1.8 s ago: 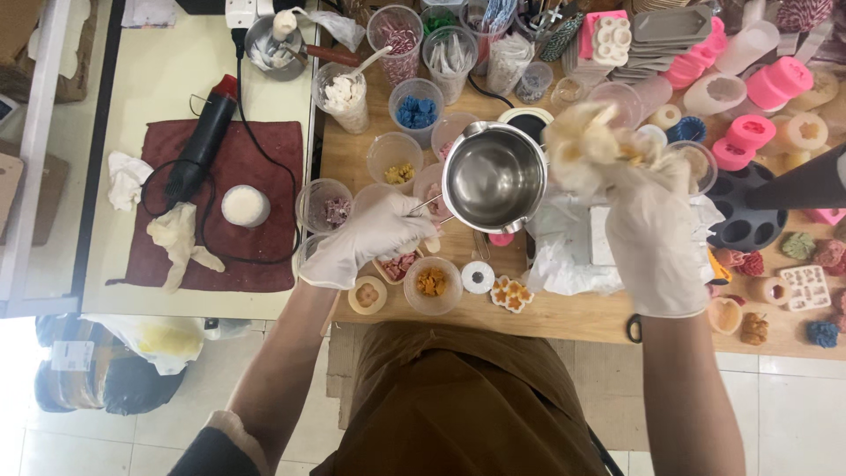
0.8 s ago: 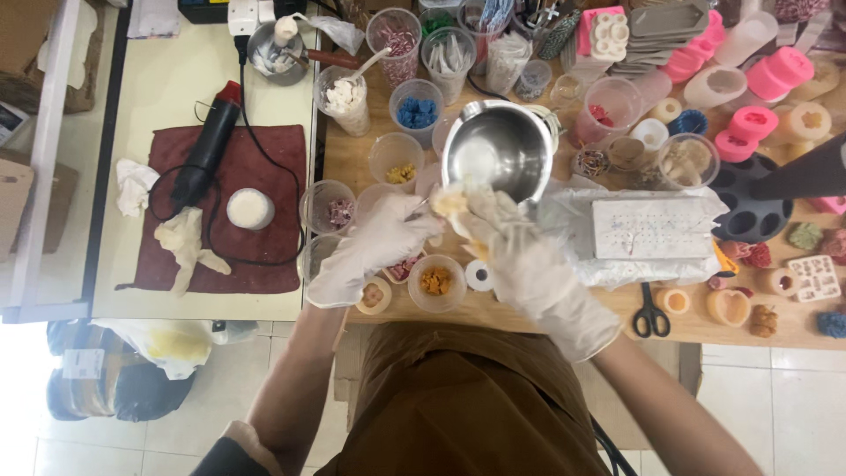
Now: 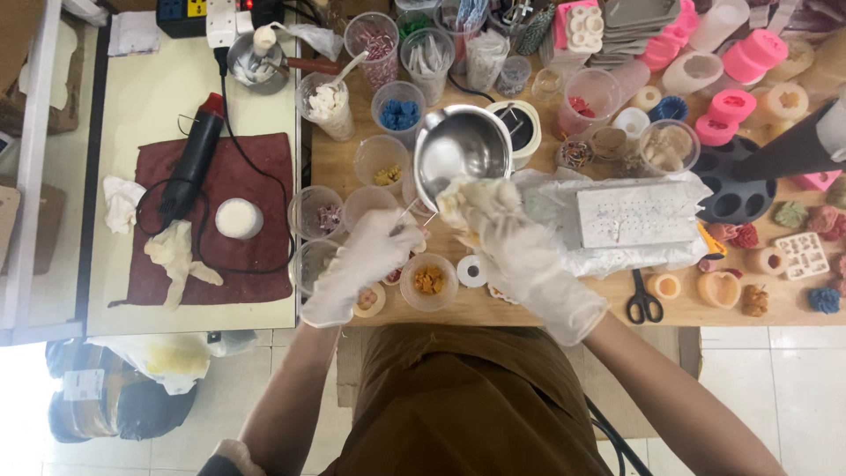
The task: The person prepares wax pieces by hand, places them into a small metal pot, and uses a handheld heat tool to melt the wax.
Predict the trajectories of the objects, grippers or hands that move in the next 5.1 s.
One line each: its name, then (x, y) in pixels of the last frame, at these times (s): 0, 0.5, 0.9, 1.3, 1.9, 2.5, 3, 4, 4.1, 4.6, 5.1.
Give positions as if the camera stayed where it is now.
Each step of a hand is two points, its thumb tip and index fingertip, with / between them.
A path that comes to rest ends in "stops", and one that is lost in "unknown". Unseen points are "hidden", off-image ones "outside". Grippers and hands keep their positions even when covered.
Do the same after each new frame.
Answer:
small steel melting pot with wire handle: (463, 157) (475, 163) (483, 205) (515, 147) (520, 120) (528, 116) stops
crumpled yellow-stained tissue: (469, 205) (451, 217) (497, 208) (608, 233) (593, 218) (477, 250) (445, 235) stops
left hand: (422, 238)/(424, 244) (431, 247)/(428, 249) (432, 261)/(424, 268) (501, 206)/(493, 216) (500, 177)/(482, 187) (427, 300)/(424, 289) (406, 289)/(406, 283) (392, 256)/(399, 251) (384, 253)/(393, 249) (350, 243)/(368, 240) (335, 245)/(352, 242)
right hand: (471, 235)/(464, 199) (434, 243)/(452, 205) (532, 194)/(505, 177) (617, 231)/(613, 220) (623, 224)/(604, 215) (485, 222)/(482, 231) (545, 176)/(532, 185) (510, 191)/(518, 181) (501, 200)/(515, 191) (510, 186)/(514, 187) (534, 160)/(521, 169)

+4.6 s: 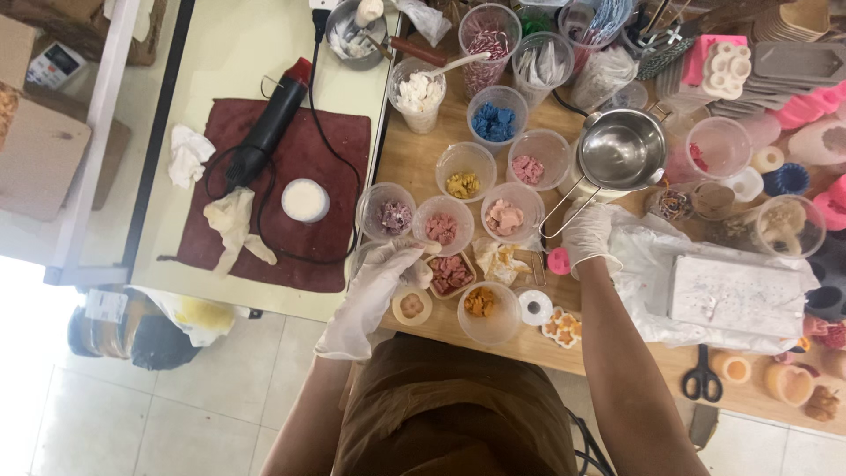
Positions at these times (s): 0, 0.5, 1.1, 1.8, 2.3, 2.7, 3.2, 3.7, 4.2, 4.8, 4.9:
clear plastic cup for yellow wax: (465, 172) (465, 172) (465, 172) (465, 172) (465, 172) (465, 172) (465, 172) (465, 172) (465, 172) (458, 147) (460, 137)
yellow wax pieces: (463, 185) (463, 185) (463, 185) (463, 185) (463, 185) (463, 185) (463, 185) (463, 185) (463, 185) (452, 157) (448, 153)
left hand: (418, 248)/(435, 248) (400, 245)/(417, 245) (393, 235)/(410, 234) (406, 238)/(423, 240) (410, 252)/(426, 254) (411, 260)/(425, 262) (412, 266)/(423, 266) (443, 258)/(453, 256) (423, 236)/(422, 227) (436, 138)/(435, 132) (433, 129)/(431, 121)
right hand: (573, 209)/(577, 211) (610, 190)/(593, 196) (604, 204)/(597, 205) (595, 205)/(585, 203) (609, 196)/(594, 199) (611, 198)/(593, 200) (600, 209)/(588, 208) (574, 215)/(576, 211) (563, 223)/(566, 212) (584, 271)/(581, 277) (591, 277)/(589, 286)

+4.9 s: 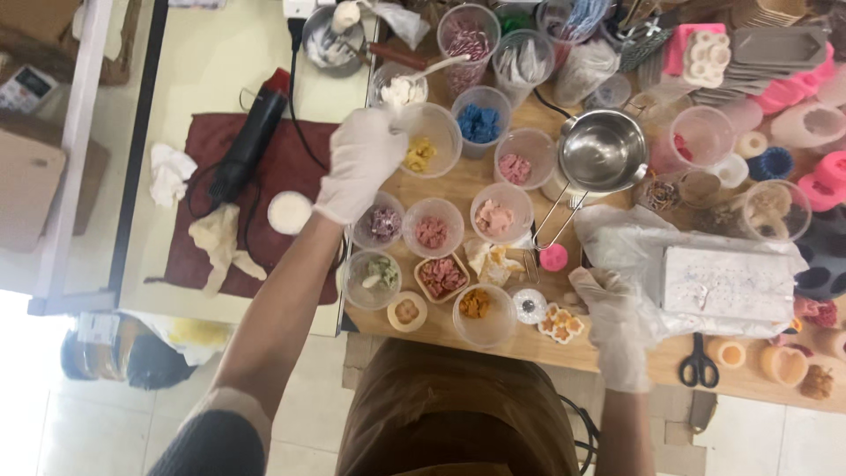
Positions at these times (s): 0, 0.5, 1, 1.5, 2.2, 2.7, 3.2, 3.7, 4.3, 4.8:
clear plastic cup for yellow wax: (427, 140) (544, 207) (583, 150) (555, 113) (579, 100) (420, 130) (403, 134) (385, 162) stops
yellow wax pieces: (419, 155) (521, 226) (555, 182) (579, 150) stops
left hand: (400, 134)/(397, 125) (528, 232)/(518, 163) (591, 200)/(617, 96) (587, 124)/(609, 98) (601, 112)/(655, 58) (450, 153)/(405, 110) (412, 167)/(386, 132) (422, 191)/(397, 137) (473, 171)/(479, 147) (461, 96)/(463, 85)
right hand: (572, 266)/(571, 275) (491, 270)/(523, 205) (621, 263)/(625, 243) (670, 261)/(665, 240) (682, 259)/(673, 249) (625, 262)/(619, 257) (566, 274)/(561, 268) (542, 267)/(542, 258) (545, 268)/(542, 259) (577, 272)/(577, 264)

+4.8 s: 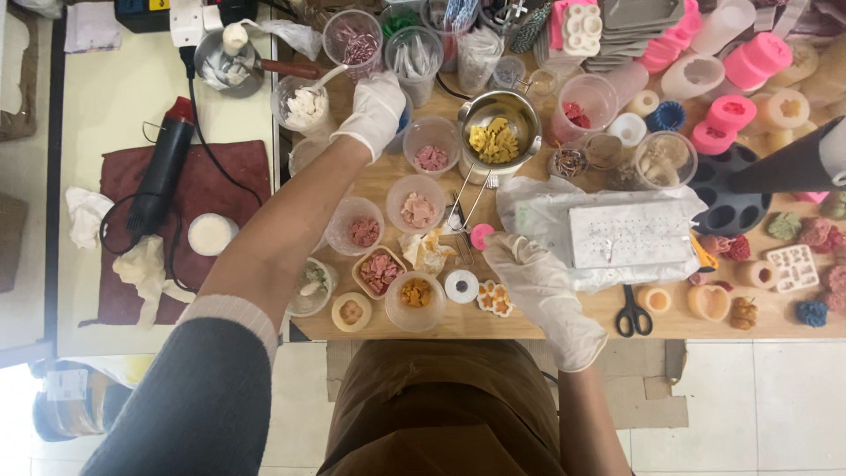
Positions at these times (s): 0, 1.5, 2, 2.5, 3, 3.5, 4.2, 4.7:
clear cup of blue wax pieces: (394, 116) (379, 113) (379, 113) (379, 113) (370, 109) (371, 123) (344, 117) (344, 117)
clear cup of pink wax pieces: (431, 148) (431, 148) (431, 148) (431, 148) (421, 151) (433, 141) (410, 110) (410, 110)
clear cup of pale peach wax pieces: (415, 205) (415, 205) (415, 205) (415, 205) (415, 205) (415, 205) (414, 209) (428, 216)
left hand: (386, 97)/(386, 86) (350, 155)/(345, 136) (349, 160)/(348, 150) (352, 163)/(350, 156) (382, 139)/(407, 83) (391, 118)/(396, 107) (378, 209)/(370, 193) (401, 216)/(379, 196)
right hand: (489, 248)/(492, 242) (372, 102)/(373, 104) (381, 98)/(385, 92) (398, 101)/(374, 97) (414, 123)/(432, 113) (449, 156)/(432, 97) (416, 178)/(419, 173) (424, 177)/(426, 177)

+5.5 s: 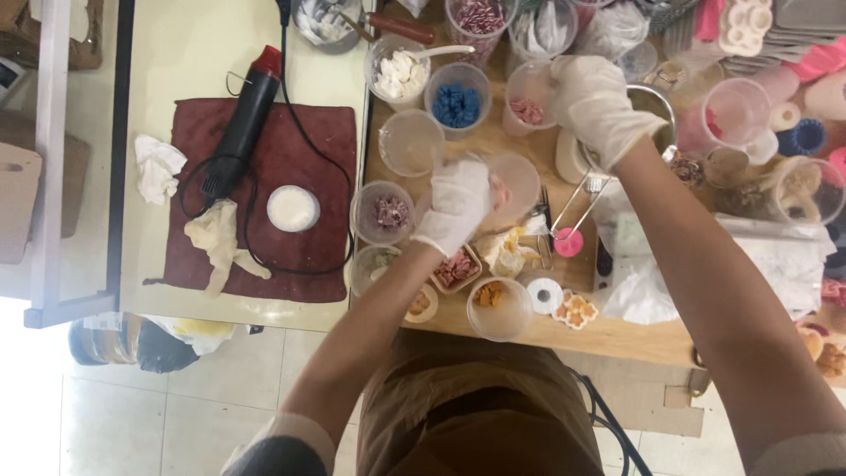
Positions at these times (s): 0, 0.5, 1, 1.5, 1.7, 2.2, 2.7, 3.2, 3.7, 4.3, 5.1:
clear cup of pale peach wax pieces: (505, 189) (502, 153) (486, 159) stops
small metal spoon: hidden (544, 226) (544, 226) (544, 238) (545, 242) (648, 179) (626, 132) (618, 137) (617, 134) (623, 143) (643, 138)
left hand: (506, 184)/(504, 187) (486, 148)/(476, 131) (492, 262)/(480, 242) (481, 299)/(470, 282) (502, 266)/(496, 251) (556, 215)/(550, 162) (539, 211)/(549, 175) (542, 199)/(554, 156) (540, 197)/(555, 161) (560, 216)/(574, 173) (521, 206)/(519, 214)
right hand: (538, 82)/(557, 76) (668, 185)/(671, 188) (565, 279)/(560, 277) (528, 251)/(531, 253) (554, 259)/(555, 259) (703, 206)/(692, 198) (650, 147)/(670, 158) (642, 123)/(643, 130) (646, 134)/(640, 140) (637, 134)/(634, 133) (654, 147)/(655, 133)

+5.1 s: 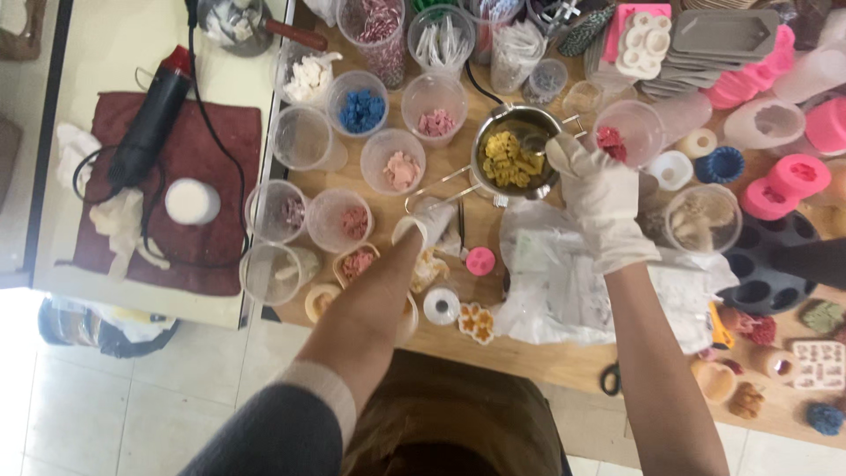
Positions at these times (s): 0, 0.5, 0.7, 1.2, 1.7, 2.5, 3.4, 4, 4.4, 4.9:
small metal spoon: (537, 148) (537, 159) (523, 155) (533, 155) (521, 151) (529, 143) (522, 152) (518, 178) stops
left hand: (456, 213)/(456, 220) (464, 203)/(462, 225) (462, 207)/(460, 226) (461, 210)/(458, 223) (462, 209)/(462, 232) (460, 210)/(459, 230) (459, 208)/(458, 231) (460, 211)/(459, 234) (476, 247)/(467, 248) (216, 236)/(212, 220)
right hand: (551, 158)/(555, 145) (541, 148)/(544, 139) (549, 162)/(540, 158) (557, 169)/(550, 155) (546, 166)/(541, 159) (552, 159)/(553, 145) (564, 168)/(550, 155) (560, 156)/(575, 137) (604, 159)/(612, 147) (542, 206)/(529, 226)

